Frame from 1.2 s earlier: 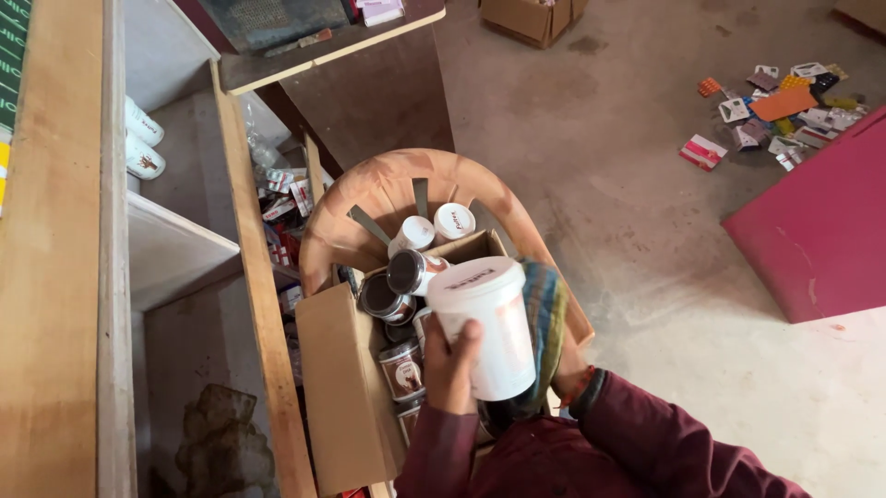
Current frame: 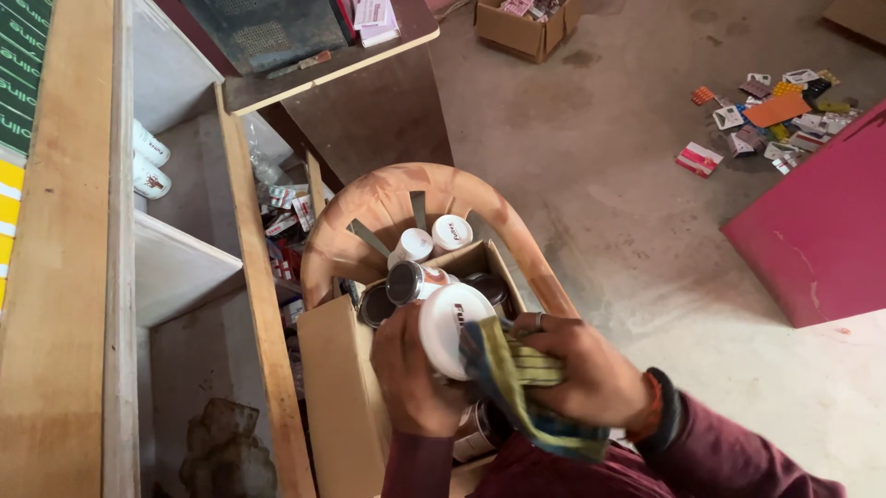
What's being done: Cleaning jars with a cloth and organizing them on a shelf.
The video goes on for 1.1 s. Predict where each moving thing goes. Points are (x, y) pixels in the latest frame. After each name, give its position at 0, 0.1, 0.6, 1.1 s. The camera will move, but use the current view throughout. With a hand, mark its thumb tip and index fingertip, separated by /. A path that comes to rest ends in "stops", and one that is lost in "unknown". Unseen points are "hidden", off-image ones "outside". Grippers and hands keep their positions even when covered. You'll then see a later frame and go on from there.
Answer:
white Fultos plastic jar: (457, 333) (451, 331) (436, 320) (450, 316)
green and blue striped cloth: (523, 387) (551, 367) (561, 337) (511, 338)
left hand: (473, 354)/(419, 304) (472, 343)/(416, 301) (410, 314)/(424, 293) (424, 313)/(470, 288)
right hand: (534, 387)/(511, 349) (580, 348)/(539, 317) (561, 350)/(562, 306) (480, 345)/(496, 304)

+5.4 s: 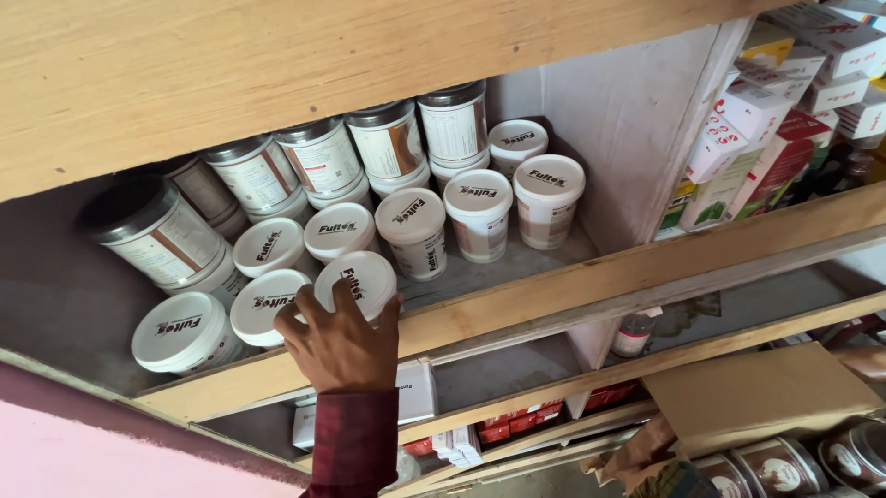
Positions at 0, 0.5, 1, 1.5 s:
white Fultos plastic jar: (357, 289) (351, 289) (327, 275) hidden
left hand: (393, 304)/(345, 284) (381, 308)/(358, 285) (340, 306)/(317, 296) (483, 302)/(472, 285)

